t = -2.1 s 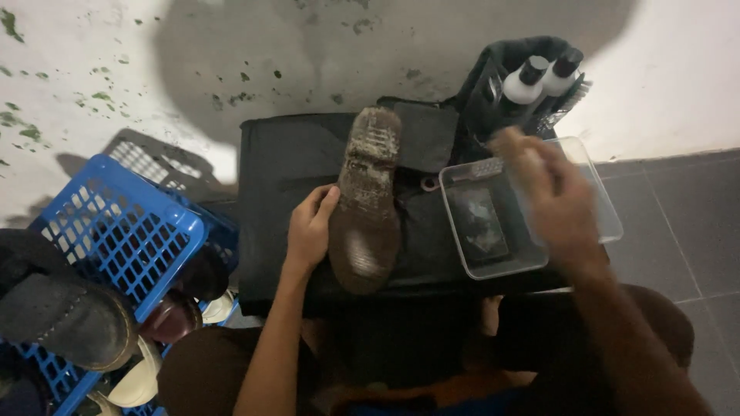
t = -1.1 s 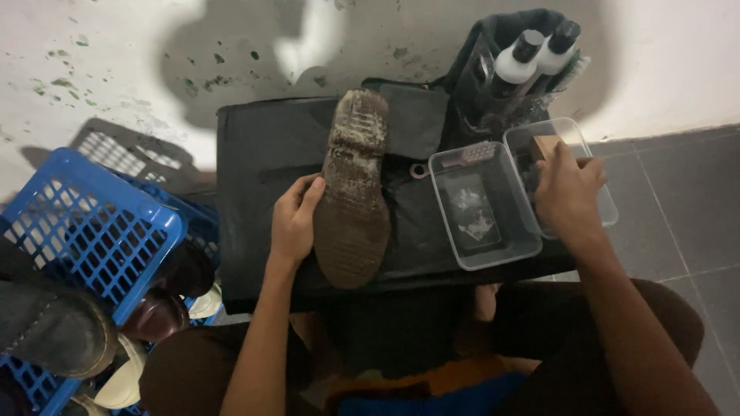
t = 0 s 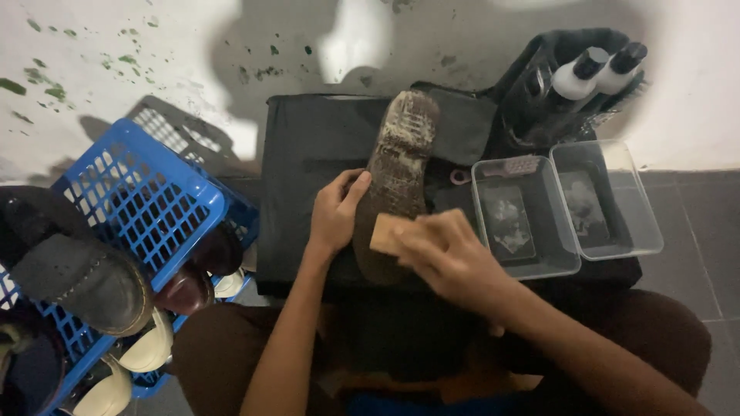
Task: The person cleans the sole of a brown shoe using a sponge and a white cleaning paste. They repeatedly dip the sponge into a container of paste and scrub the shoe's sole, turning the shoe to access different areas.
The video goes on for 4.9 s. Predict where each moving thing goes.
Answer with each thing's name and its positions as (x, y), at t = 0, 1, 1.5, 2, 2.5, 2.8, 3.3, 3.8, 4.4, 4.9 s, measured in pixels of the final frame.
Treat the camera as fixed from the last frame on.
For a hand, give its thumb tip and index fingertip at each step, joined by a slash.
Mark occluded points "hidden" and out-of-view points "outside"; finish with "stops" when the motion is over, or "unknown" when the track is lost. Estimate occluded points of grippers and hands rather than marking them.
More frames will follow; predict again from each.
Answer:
wooden scrub brush: (402, 238) (401, 227) (414, 197) (397, 223) (401, 206) (410, 193) (397, 230) (403, 196) (399, 189) (389, 215)
right hand: (407, 261)/(400, 244) (401, 254)/(396, 233) (415, 222)/(410, 197) (398, 248)/(395, 228) (404, 230)/(399, 212) (408, 215)/(405, 198) (401, 253)/(393, 241) (403, 220)/(399, 205) (404, 216)/(394, 192) (390, 241)/(377, 218)

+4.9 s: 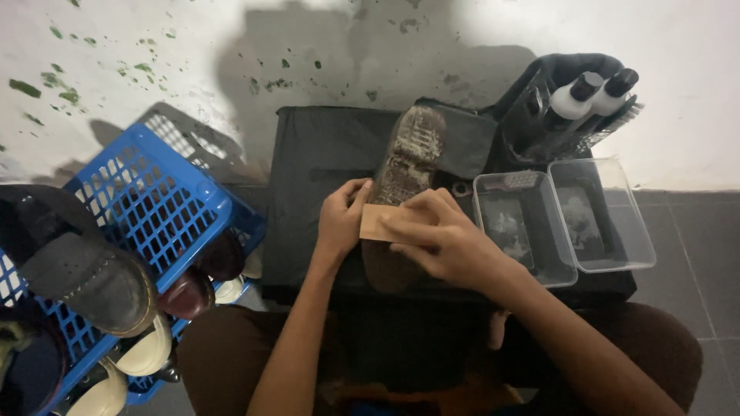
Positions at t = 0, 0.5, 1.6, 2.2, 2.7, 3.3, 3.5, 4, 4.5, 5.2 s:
wooden scrub brush: (394, 223) (411, 186) (391, 208) (387, 218) (386, 237) (390, 244) (394, 225) (395, 249) (407, 215) (400, 246)
right hand: (395, 249)/(384, 225) (410, 210)/(405, 185) (397, 236)/(386, 214) (396, 244)/(386, 224) (393, 262)/(379, 246) (398, 270)/(384, 257) (400, 250)/(389, 233) (404, 269)/(394, 255) (408, 241)/(407, 218) (406, 273)/(400, 248)

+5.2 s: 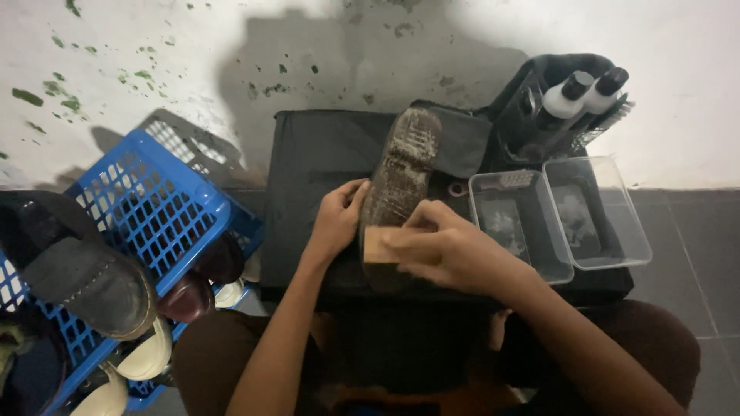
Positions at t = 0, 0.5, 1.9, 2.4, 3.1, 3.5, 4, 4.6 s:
wooden scrub brush: (395, 245) (407, 196) (388, 236) (403, 239) (405, 234) (402, 227) (402, 210) (407, 218)
right hand: (401, 271)/(395, 247) (406, 223)/(410, 201) (391, 262)/(381, 239) (407, 264)/(404, 251) (412, 263)/(405, 245) (408, 257)/(397, 236) (406, 237)/(398, 214) (411, 246)/(404, 228)

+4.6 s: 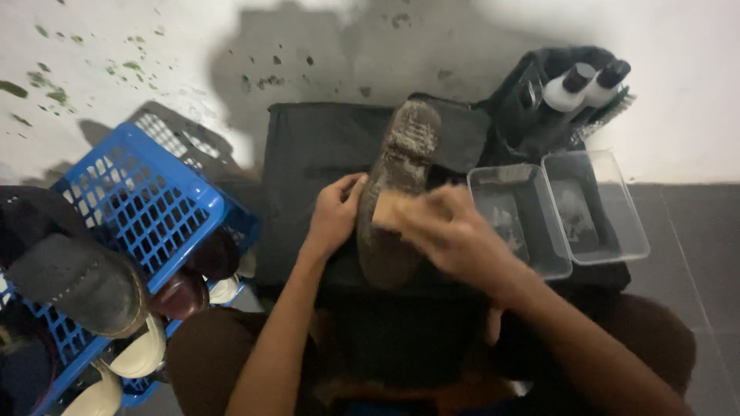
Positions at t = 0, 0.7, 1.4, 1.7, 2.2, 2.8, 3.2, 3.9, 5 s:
wooden scrub brush: (405, 214) (409, 232) (605, 176) (599, 186) (596, 188) (442, 221) (419, 247) (414, 246) (411, 231)
right hand: (409, 242)/(401, 223) (415, 260)/(408, 242) (596, 194)/(615, 166) (581, 200)/(591, 200) (573, 202)/(587, 200) (453, 250)/(448, 224) (430, 252)/(429, 226) (418, 270)/(412, 250) (416, 252)/(413, 238)

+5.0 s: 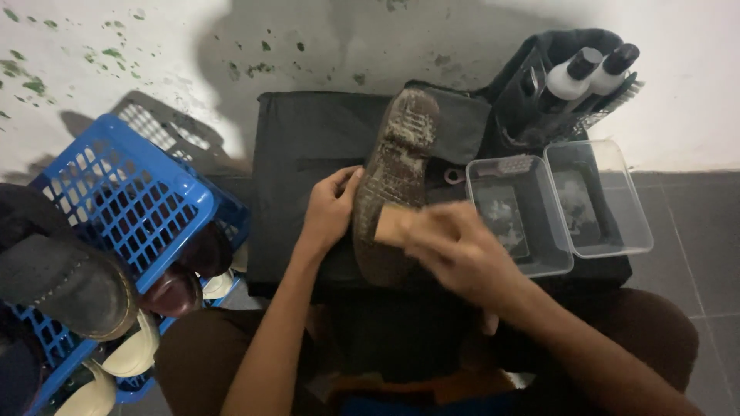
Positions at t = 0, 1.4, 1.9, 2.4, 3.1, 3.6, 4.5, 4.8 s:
wooden scrub brush: (407, 228) (404, 216) (388, 259) (390, 227) (382, 245) (388, 224) (390, 256) (394, 260)
right hand: (412, 250)/(409, 235) (413, 242)/(401, 223) (393, 282)/(380, 264) (397, 252)/(383, 233) (390, 270)/(380, 259) (397, 252)/(381, 235) (399, 279)/(393, 268) (403, 284)/(397, 275)

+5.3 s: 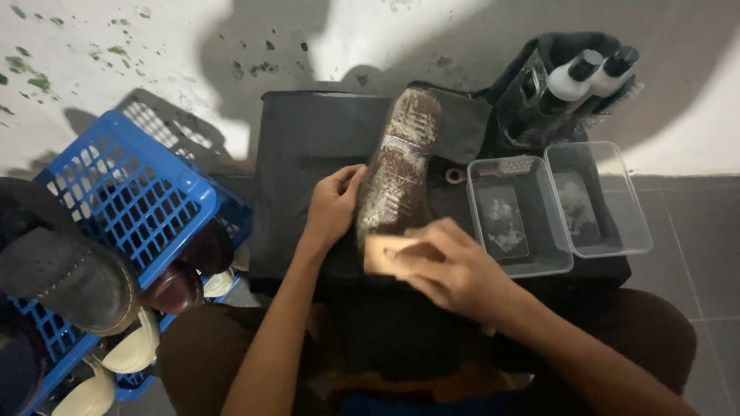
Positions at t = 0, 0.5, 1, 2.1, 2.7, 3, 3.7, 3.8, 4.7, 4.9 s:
wooden scrub brush: (397, 255) (395, 268) (402, 252) (402, 232) (402, 198) (395, 197) (407, 185) (402, 196) (403, 183) (404, 185)
right hand: (403, 276)/(397, 265) (401, 292)/(394, 280) (407, 288)/(400, 274) (405, 260)/(401, 244) (407, 224)/(400, 203) (399, 223)/(390, 202) (406, 214)/(405, 190) (404, 223)/(398, 201) (407, 213)/(402, 188) (405, 214)/(404, 190)

